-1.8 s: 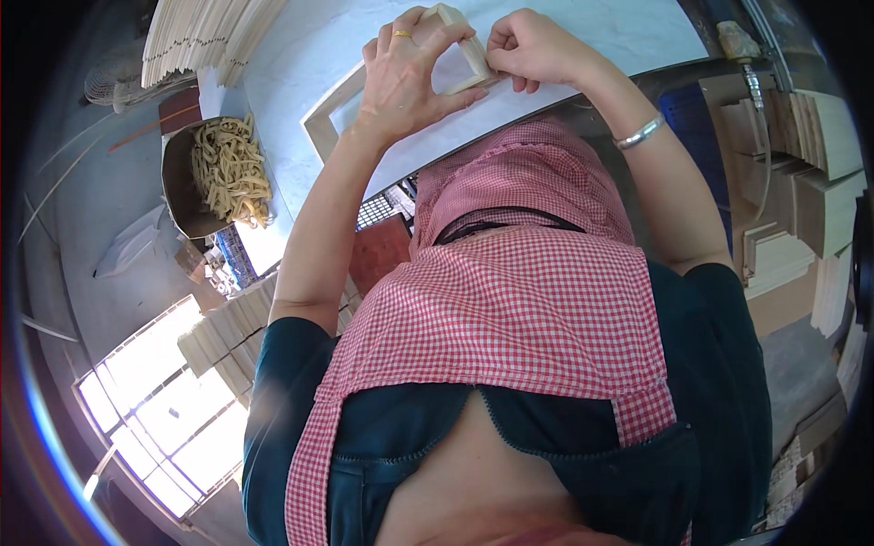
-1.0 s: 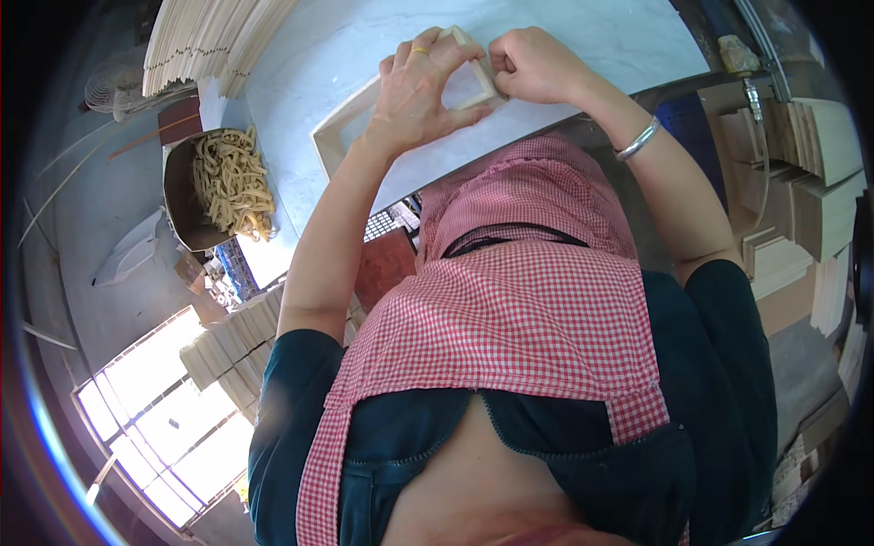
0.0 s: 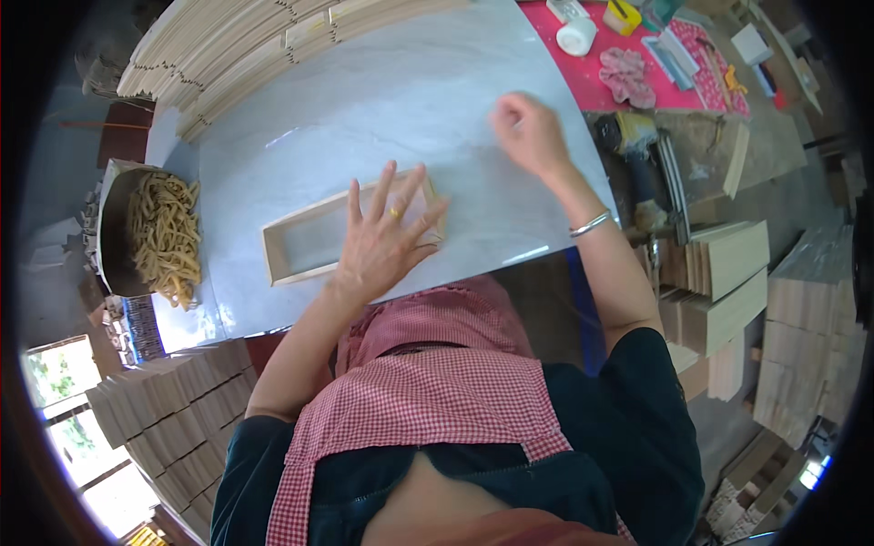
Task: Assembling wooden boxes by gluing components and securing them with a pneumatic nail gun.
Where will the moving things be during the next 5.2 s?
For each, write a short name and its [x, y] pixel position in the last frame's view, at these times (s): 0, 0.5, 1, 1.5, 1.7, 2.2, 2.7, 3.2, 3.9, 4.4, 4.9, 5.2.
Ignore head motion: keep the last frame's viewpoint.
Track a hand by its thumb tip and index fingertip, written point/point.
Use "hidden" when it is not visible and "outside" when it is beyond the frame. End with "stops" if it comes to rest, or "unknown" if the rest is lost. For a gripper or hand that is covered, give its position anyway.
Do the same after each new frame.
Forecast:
white glue bottle with red nozzle: [576, 34] [577, 33] [535, 85] [393, 146] [385, 143] [406, 134] [337, 162] [313, 200] [288, 258] [279, 235] [277, 220] [309, 203]
pink rag: [625, 76] [625, 76] [625, 76] [639, 78] [560, 48] [550, 44] [600, 78] stops
left hand: [436, 249]/[444, 198] [425, 254]/[442, 234] [453, 208]/[436, 156] [425, 176]/[396, 146] [408, 173]/[378, 142] [421, 144]/[399, 106] [343, 141]/[373, 116] [394, 264]/[386, 240] [402, 253]/[392, 233] stops
right hand: [494, 127]/[496, 114] [563, 39]/[587, 33] [539, 121]/[562, 99] [625, 79]/[630, 65] [565, 40]/[565, 29] [560, 22]/[557, 22] [396, 186]/[402, 122] [336, 189]/[347, 138] [317, 242]/[304, 198] [310, 225]/[296, 181] [306, 211]/[294, 169] [338, 193]/[331, 151]

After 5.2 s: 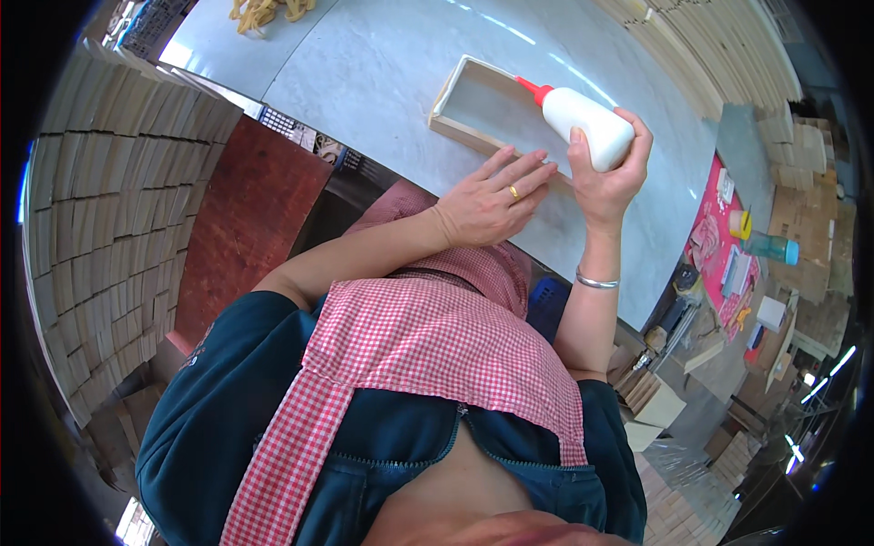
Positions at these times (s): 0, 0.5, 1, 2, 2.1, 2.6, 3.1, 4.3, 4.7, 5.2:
white glue bottle with red nozzle: [584, 127] [642, 181] [666, 209] [606, 226] [562, 197] [532, 177] [594, 227] [646, 258] [662, 210] [723, 207]
left hand: [528, 208]/[544, 185] [522, 210]/[541, 184] [521, 209]/[538, 184] [523, 216]/[543, 195] [520, 215]/[535, 196] [522, 216]/[530, 199] [525, 213]/[527, 194] [516, 211]/[519, 195] [517, 213]/[524, 193] [505, 217]/[521, 192]
right hand: [574, 133]/[615, 112] [633, 185]/[672, 178] [658, 211]/[693, 211] [600, 236]/[639, 222] [553, 212]/[603, 188] [517, 187]/[567, 161] [584, 233]/[631, 221] [641, 260]/[672, 262] [657, 212]/[686, 215] [721, 208]/[726, 224]

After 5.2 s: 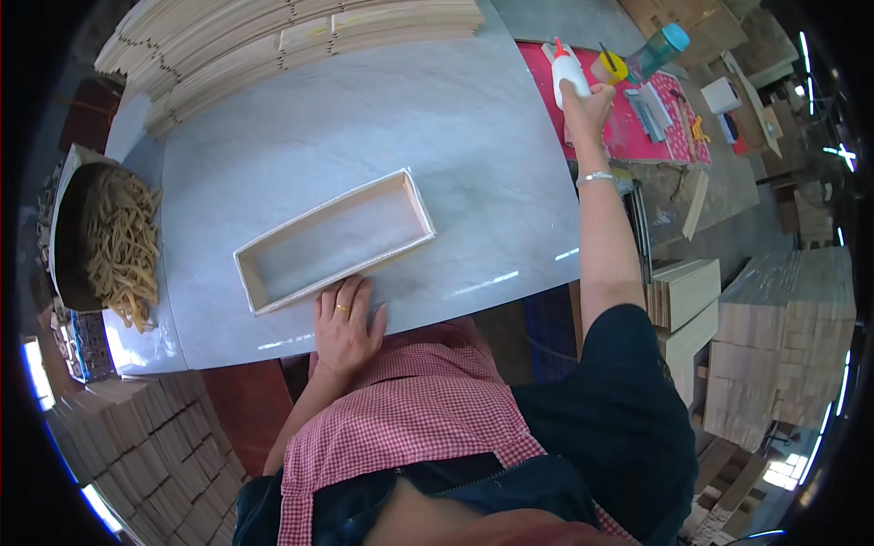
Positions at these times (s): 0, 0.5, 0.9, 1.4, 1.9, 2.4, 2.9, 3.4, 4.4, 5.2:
rectangular wooden box frame: [336, 242] [336, 242] [336, 242] [336, 242] [336, 242] [336, 242] [336, 242] [336, 242] [345, 255] [336, 262]
white glue bottle with red nozzle: [569, 78] [583, 92] [583, 94] stops
thin rectangular wooden panel: hidden hidden [687, 337] [687, 337] [687, 337] [694, 324] [668, 216] [321, 293] [314, 256] [305, 258]
left hand: [381, 308]/[370, 283] [381, 315]/[373, 289] [370, 300]/[362, 274] [361, 290]/[351, 267] [360, 288]/[351, 266] [368, 297]/[358, 271] [379, 317]/[370, 280] [242, 327]/[254, 299] [265, 318]/[251, 306] [260, 309]/[253, 302]
right hand: [565, 83]/[588, 88] [589, 98]/[604, 92] [656, 219]/[656, 220] [658, 372]/[648, 380] [700, 351]/[688, 358] [674, 321]/[675, 340] [618, 294]/[655, 248] [407, 305]/[369, 256] [434, 236]/[381, 191] [411, 223]/[362, 185]

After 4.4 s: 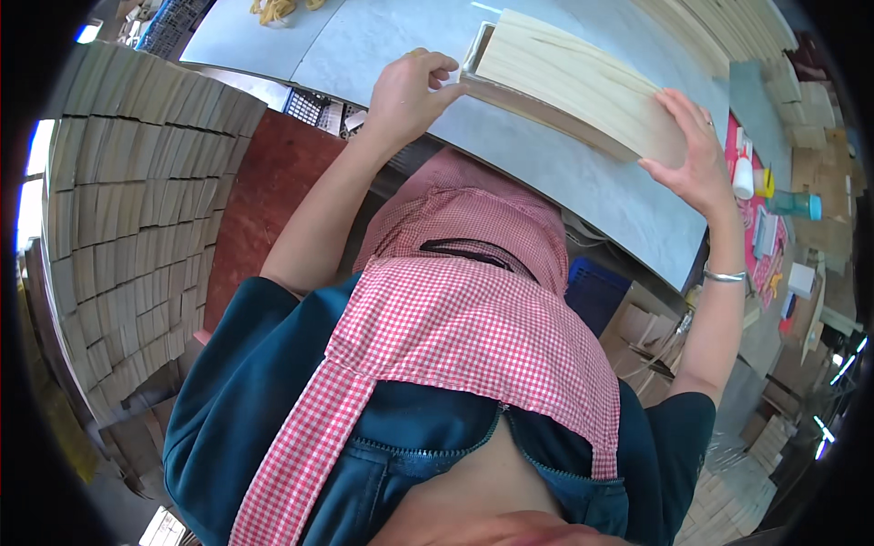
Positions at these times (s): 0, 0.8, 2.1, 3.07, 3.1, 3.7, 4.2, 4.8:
thin rectangular wooden panel: [580, 82] [561, 78] [577, 91] [577, 92] [580, 92] [596, 92] [594, 90] [586, 88]
left hand: [459, 87]/[451, 69] [459, 77]/[453, 68] [449, 75]/[445, 65] [439, 76]/[432, 65] [440, 75]/[433, 63] [605, 148]/[614, 119] stops
right hand: [651, 157]/[657, 98] [625, 137]/[623, 83] [644, 164]/[648, 163] [634, 160]/[634, 166] [633, 160]/[634, 166] [642, 121]/[645, 121] [637, 120]/[638, 120] [634, 119]/[642, 110]

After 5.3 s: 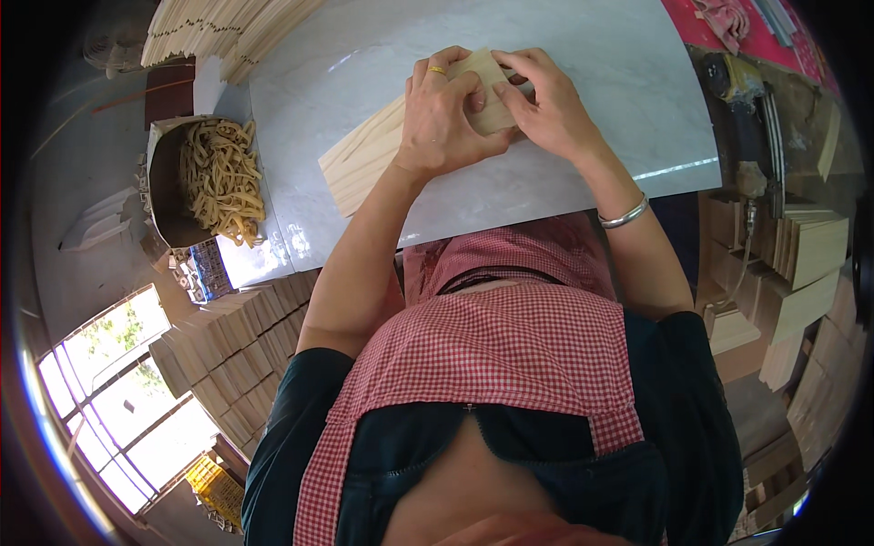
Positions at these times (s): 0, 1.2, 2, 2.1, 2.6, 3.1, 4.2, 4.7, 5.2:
thin rectangular wooden panel: [412, 132] [422, 128] [417, 140] [414, 144] [423, 135] [430, 131] [428, 134] [435, 131] [440, 131]
yellow pneumatic nail gun: [744, 112] [744, 112] [744, 112] [730, 97] [755, 98] [567, 134] [521, 99] [506, 86] [467, 43]
left hand: [499, 130]/[474, 111] [504, 132]/[472, 114] [510, 126]/[486, 100] [516, 126]/[493, 90] [522, 120]/[499, 91] [527, 118]/[505, 79] [517, 112]/[496, 77] [519, 111]/[496, 72] [524, 105]/[501, 71]
right hand: [501, 85]/[494, 58] [540, 126]/[540, 115] [739, 31]/[762, 44] [727, 87]/[753, 88] [752, 117]/[764, 126] [611, 153]/[632, 141] [575, 113]/[602, 122] [567, 92]/[598, 101] [532, 50]/[567, 55]

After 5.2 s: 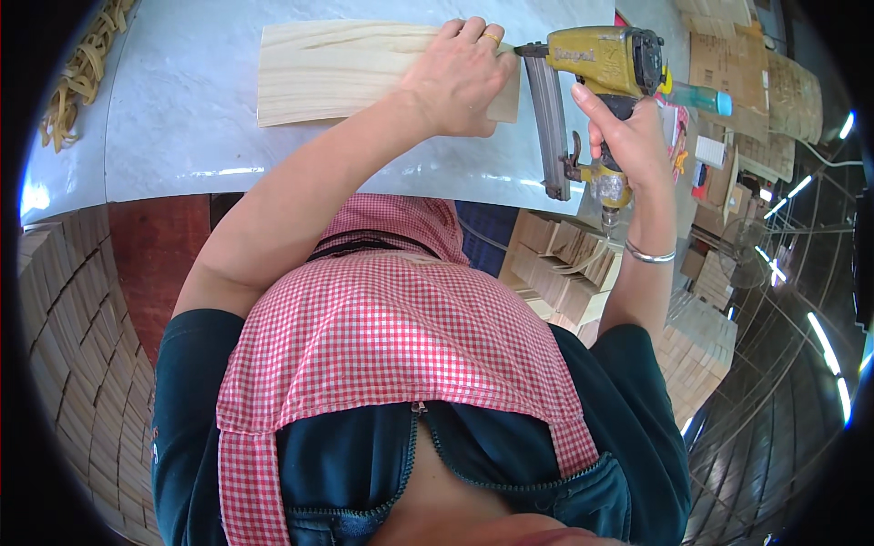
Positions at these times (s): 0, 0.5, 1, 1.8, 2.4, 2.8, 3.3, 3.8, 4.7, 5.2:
rectangular wooden box frame: hidden hidden [424, 114] [435, 118] [436, 114] [373, 71] [356, 80] [352, 96] stops
thin rectangular wooden panel: [386, 71] [386, 71] [416, 81] [444, 86] [438, 85] [450, 71] [415, 68] [374, 91] stops
yellow pneumatic nail gun: [597, 78] [599, 79] [596, 148] [571, 152] [582, 160] [528, 157] [480, 149] [458, 105] [446, 29] [445, 15]
left hand: [487, 98]/[493, 62] [480, 105]/[493, 56] [335, 111]/[325, 52] [374, 115]/[359, 61] [352, 118]/[349, 43] [374, 117]/[379, 37] [373, 122]/[380, 40] [363, 115]/[336, 29] [331, 116]/[284, 67] [318, 115]/[295, 69]
right hand: [577, 91]/[583, 106] [578, 92]/[583, 106] [572, 156]/[576, 166] [551, 167]/[556, 173] [552, 168]/[557, 175] [507, 182]/[515, 176] [465, 181]/[475, 170] [462, 138]/[478, 137] [464, 73]/[480, 62] [460, 50]/[478, 49]

